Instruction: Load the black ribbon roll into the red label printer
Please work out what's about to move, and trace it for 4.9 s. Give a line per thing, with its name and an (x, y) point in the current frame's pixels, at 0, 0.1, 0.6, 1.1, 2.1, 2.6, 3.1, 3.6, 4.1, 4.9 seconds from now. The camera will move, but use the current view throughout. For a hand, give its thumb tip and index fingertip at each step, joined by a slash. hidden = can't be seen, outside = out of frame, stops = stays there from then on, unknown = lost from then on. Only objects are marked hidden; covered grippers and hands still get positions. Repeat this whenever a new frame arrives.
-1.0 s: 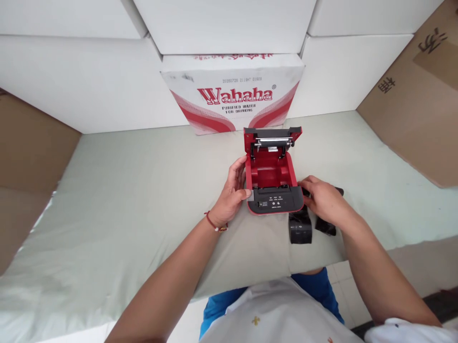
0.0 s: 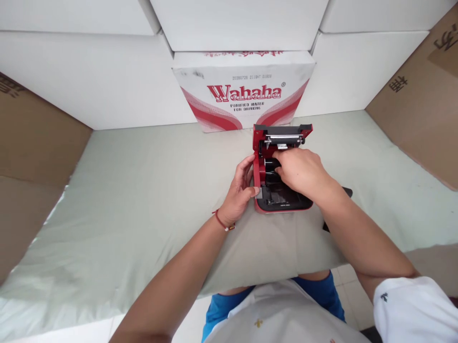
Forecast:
black ribbon roll with crinkled tail: (342, 198) (342, 198) (342, 198) (342, 198) (342, 198) (342, 198) (342, 198) (342, 198) (342, 198) (374, 223)
black ribbon roll with curled tail: (273, 174) (273, 173) (277, 175) (281, 192) (281, 192) (281, 192) (281, 192) (274, 183) (330, 190) (320, 219)
left hand: (260, 189)/(255, 158) (257, 189)/(255, 166) (274, 212)/(291, 209) (273, 210)/(287, 212) (254, 194)/(251, 180) (261, 191)/(245, 148) (260, 191)/(252, 159) stops
right hand: (282, 166)/(274, 164) (281, 165)/(274, 163) (291, 145)/(282, 151) (296, 167)/(279, 163) (294, 218)/(271, 210) (286, 222)/(266, 208) (295, 197)/(274, 191) (276, 171)/(273, 173) (326, 179)/(319, 182) (345, 222)/(320, 215)

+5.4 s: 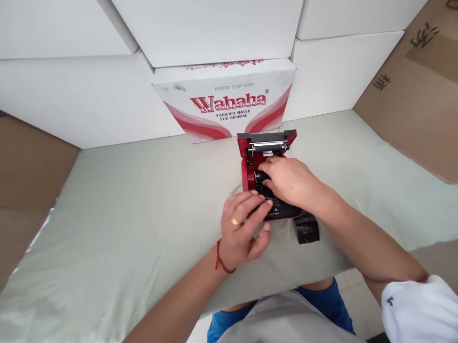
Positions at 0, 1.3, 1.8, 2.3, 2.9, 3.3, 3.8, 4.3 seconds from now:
black ribbon roll with crinkled tail: (265, 181) (275, 205) (275, 206) (275, 204) (275, 204) (267, 188) (296, 188) (328, 208)
left hand: (265, 222)/(274, 204) (276, 227)/(289, 218) (275, 228)/(288, 220) (248, 197)/(240, 165) (252, 202)/(241, 161) stops
right hand: (268, 178)/(263, 176) (297, 198)/(276, 191) (296, 196)/(276, 190) (287, 227)/(267, 215) (289, 231)/(263, 221) (274, 176)/(267, 180) (304, 184)/(292, 174) (316, 184)/(307, 180)

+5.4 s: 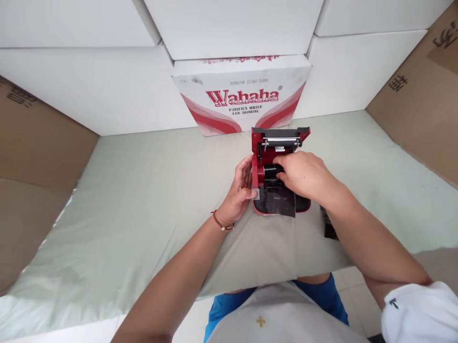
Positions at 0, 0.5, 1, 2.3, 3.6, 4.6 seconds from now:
black ribbon roll with curled tail: (275, 181) (274, 181) (278, 179) (278, 179) (274, 184) (311, 211)
left hand: (258, 194)/(253, 156) (255, 209)/(269, 199) (270, 213)/(282, 212) (253, 196)/(251, 185) (260, 194)/(253, 158) (258, 193)/(252, 158)
right hand: (285, 172)/(275, 169) (279, 191)/(267, 193) (304, 166)/(285, 158) (285, 203)/(267, 208) (283, 169)/(280, 173) (330, 182)/(324, 180)

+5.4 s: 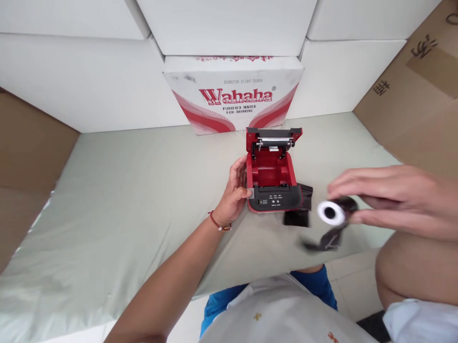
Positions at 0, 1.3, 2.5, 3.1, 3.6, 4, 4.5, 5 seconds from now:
black ribbon roll with crinkled tail: (335, 215) (270, 179) (271, 197) (274, 195) (274, 195) (274, 195) (268, 183) (329, 194)
left hand: (254, 193)/(247, 158) (251, 204)/(258, 190) (278, 218)/(289, 209) (252, 204)/(260, 190) (250, 191)/(241, 153) (253, 193)/(244, 155) (253, 195)/(247, 158) (253, 193)/(247, 157)
right hand: (337, 191)/(333, 174) (295, 216)/(273, 207) (288, 180)/(274, 180) (292, 193)/(273, 194) (281, 214)/(260, 203) (290, 208)/(266, 205) (275, 171)/(270, 176) (332, 185)/(329, 185)

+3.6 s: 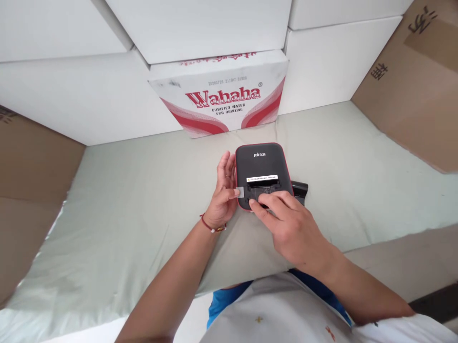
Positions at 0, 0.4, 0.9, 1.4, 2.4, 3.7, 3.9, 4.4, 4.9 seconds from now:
black ribbon roll with crinkled tail: (265, 191) (265, 191) (261, 180) (324, 188) (309, 185) stops
black ribbon roll with curled tail: (299, 191) (299, 191) (299, 191) (299, 191) (273, 186) (260, 178) stops
left hand: (241, 190)/(230, 153) (243, 191)/(234, 155) (243, 194)/(238, 157) (243, 192)/(237, 157) (243, 192)/(238, 157) (255, 203)/(237, 165) (256, 201)/(239, 164) (257, 202)/(234, 165) (255, 203)/(242, 169)
right hand: (271, 212)/(249, 202) (278, 205)/(254, 203) (267, 168)/(264, 173) (328, 179)/(326, 179) (274, 173)/(265, 166) (286, 209)/(258, 199) (291, 209)/(259, 201) (270, 138)/(262, 110) (289, 181)/(264, 177)

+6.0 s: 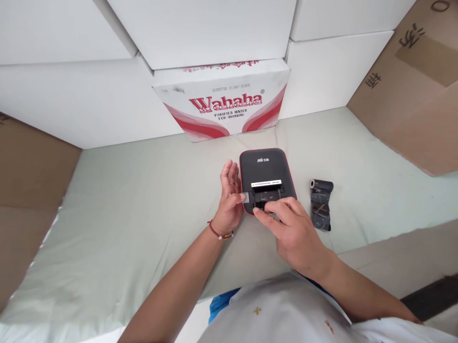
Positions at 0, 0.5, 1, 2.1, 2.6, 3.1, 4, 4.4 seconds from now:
black ribbon roll with crinkled tail: (321, 200) (321, 200) (321, 200) (321, 199) (350, 205) (262, 178) (263, 183) (266, 197)
black ribbon roll with curled tail: (268, 196) (268, 196) (265, 187) (300, 223) stops
left hand: (247, 194)/(232, 162) (248, 196)/(237, 165) (248, 196)/(240, 166) (246, 192)/(239, 166) (243, 191)/(240, 168) (262, 219)/(273, 207) (271, 220)/(288, 200) (270, 221)/(285, 202)
right hand: (274, 217)/(252, 211) (278, 204)/(257, 206) (268, 170)/(265, 175) (330, 186)/(322, 180) (302, 187)/(296, 175) (270, 173)/(260, 167) (283, 135)/(271, 127) (284, 171)/(266, 170)

